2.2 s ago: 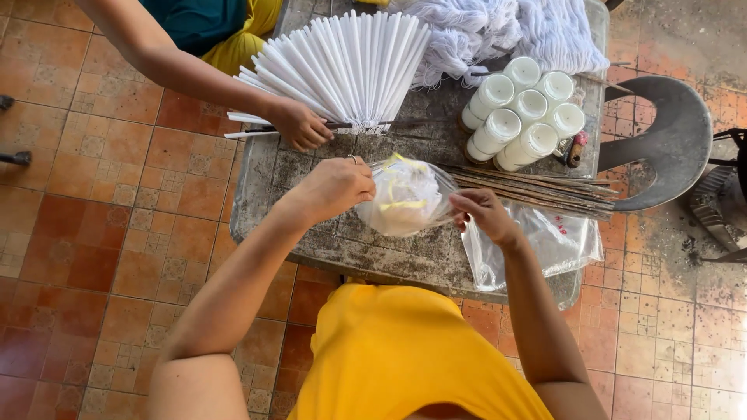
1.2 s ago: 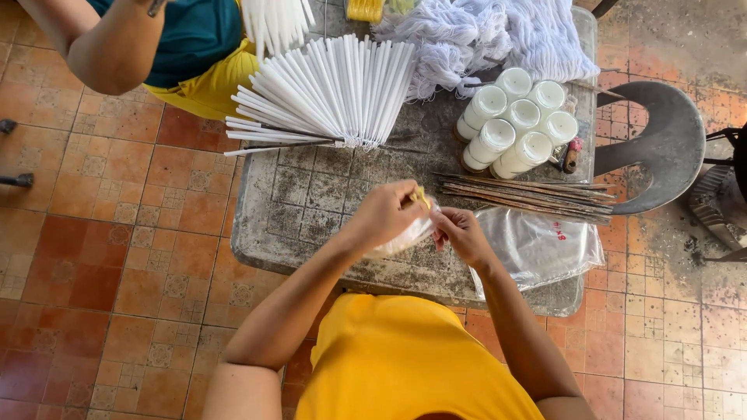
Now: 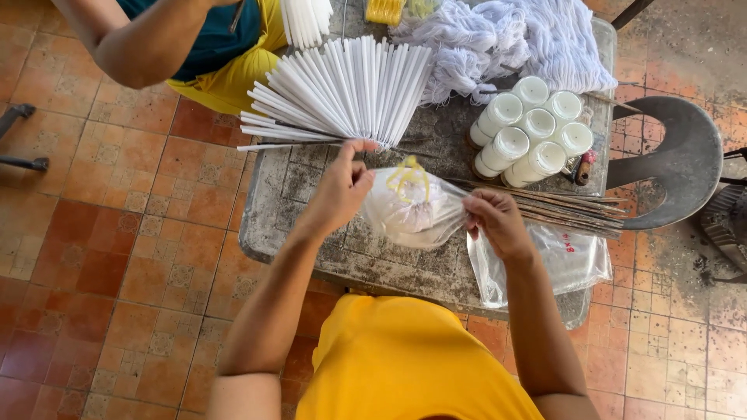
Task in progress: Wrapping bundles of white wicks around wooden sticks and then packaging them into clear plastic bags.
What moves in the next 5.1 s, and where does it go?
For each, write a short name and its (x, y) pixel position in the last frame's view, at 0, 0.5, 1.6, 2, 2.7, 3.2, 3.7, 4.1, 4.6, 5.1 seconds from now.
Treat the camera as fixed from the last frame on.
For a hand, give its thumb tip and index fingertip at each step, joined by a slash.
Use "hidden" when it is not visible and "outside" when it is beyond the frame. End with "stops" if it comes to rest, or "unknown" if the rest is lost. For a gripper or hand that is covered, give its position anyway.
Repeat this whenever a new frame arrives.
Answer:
bundle of white candles in clear plastic bag with yellow tie: (411, 207) (407, 209) (408, 225) (394, 217) (407, 220) (420, 223) (406, 221) (405, 217) stops
left hand: (372, 177)/(378, 150) (397, 174)/(381, 182) (410, 194)/(401, 212) (371, 200)/(369, 161) (387, 221)/(398, 191) (434, 190)/(428, 206) (389, 227)/(379, 186) (362, 208)/(366, 168) (364, 207)/(371, 188) (397, 210)/(397, 186)
right hand: (460, 201)/(467, 212) (442, 200)/(454, 217) (430, 224)/(442, 242) (452, 214)/(452, 221) (409, 248)/(412, 185) (410, 252)/(411, 195) (422, 215)/(434, 201) (454, 198)/(463, 226) (404, 259)/(422, 178) (403, 229)/(407, 207)

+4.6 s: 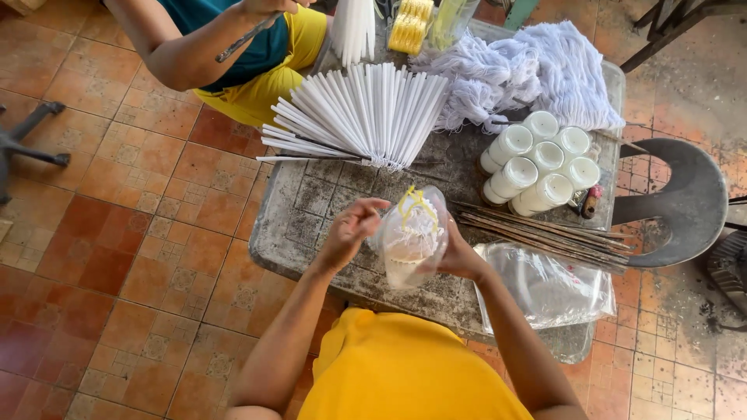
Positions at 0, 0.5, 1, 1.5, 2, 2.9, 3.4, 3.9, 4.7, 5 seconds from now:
bundle of white candles in clear plastic bag with yellow tie: (412, 234) (411, 234) (407, 235) (413, 270) (425, 247) (416, 240) (421, 229) (425, 231) (432, 236) (423, 238)
left hand: (376, 223)/(384, 204) (407, 228)/(409, 205) (372, 239)/(384, 212) (414, 265)/(398, 213) (423, 233)/(400, 199) (380, 227)/(380, 191) (378, 223)/(385, 191) (412, 240)/(410, 191) (446, 222)/(444, 217) (451, 209)/(449, 207)
right hand: (410, 276)/(433, 199) (411, 247)/(416, 226) (449, 226)/(431, 224) (433, 293)/(445, 229) (446, 245)/(443, 219) (460, 247)/(460, 255) (469, 220)/(479, 247) (424, 266)/(442, 193) (415, 265)/(427, 205) (417, 233)/(421, 204)

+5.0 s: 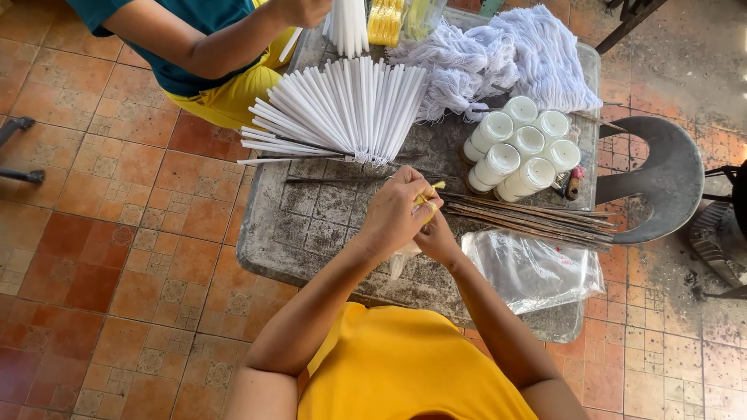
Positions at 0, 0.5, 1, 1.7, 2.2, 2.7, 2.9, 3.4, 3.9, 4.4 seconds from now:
bundle of white candles in clear plastic bag with yellow tie: (411, 231) (404, 220) (401, 218) (405, 224) (406, 222) (417, 221) (411, 216) (395, 233) (381, 219) (304, 228)
left hand: (435, 201)/(434, 199) (386, 218)/(382, 177) (381, 216)/(384, 177) (380, 219)/(386, 180) (379, 260)/(369, 195) (405, 259)/(404, 186) (426, 250)/(406, 186) (431, 233)/(429, 201) (374, 213)/(371, 191) (245, 237)/(242, 235)
right hand: (405, 227)/(408, 197) (387, 220)/(396, 177) (382, 228)/(400, 179) (389, 235)/(409, 185) (449, 234)/(448, 210) (415, 242)/(421, 198) (408, 240)/(416, 191) (417, 240)/(428, 194) (397, 242)/(421, 214) (330, 220)/(355, 213)

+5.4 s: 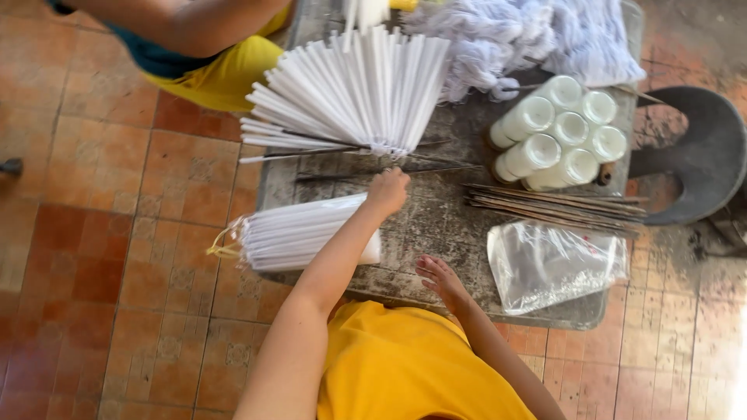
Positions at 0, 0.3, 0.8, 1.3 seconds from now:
thin dark wooden stick: (383, 174) (380, 177) (495, 225) (559, 212)
left hand: (402, 189)/(406, 183) (392, 172)/(391, 168) (504, 227)/(504, 224) (559, 227)/(564, 216)
right hand: (426, 258)/(421, 256) (465, 269)/(457, 265) (499, 277)/(509, 260) (515, 290)/(520, 272)

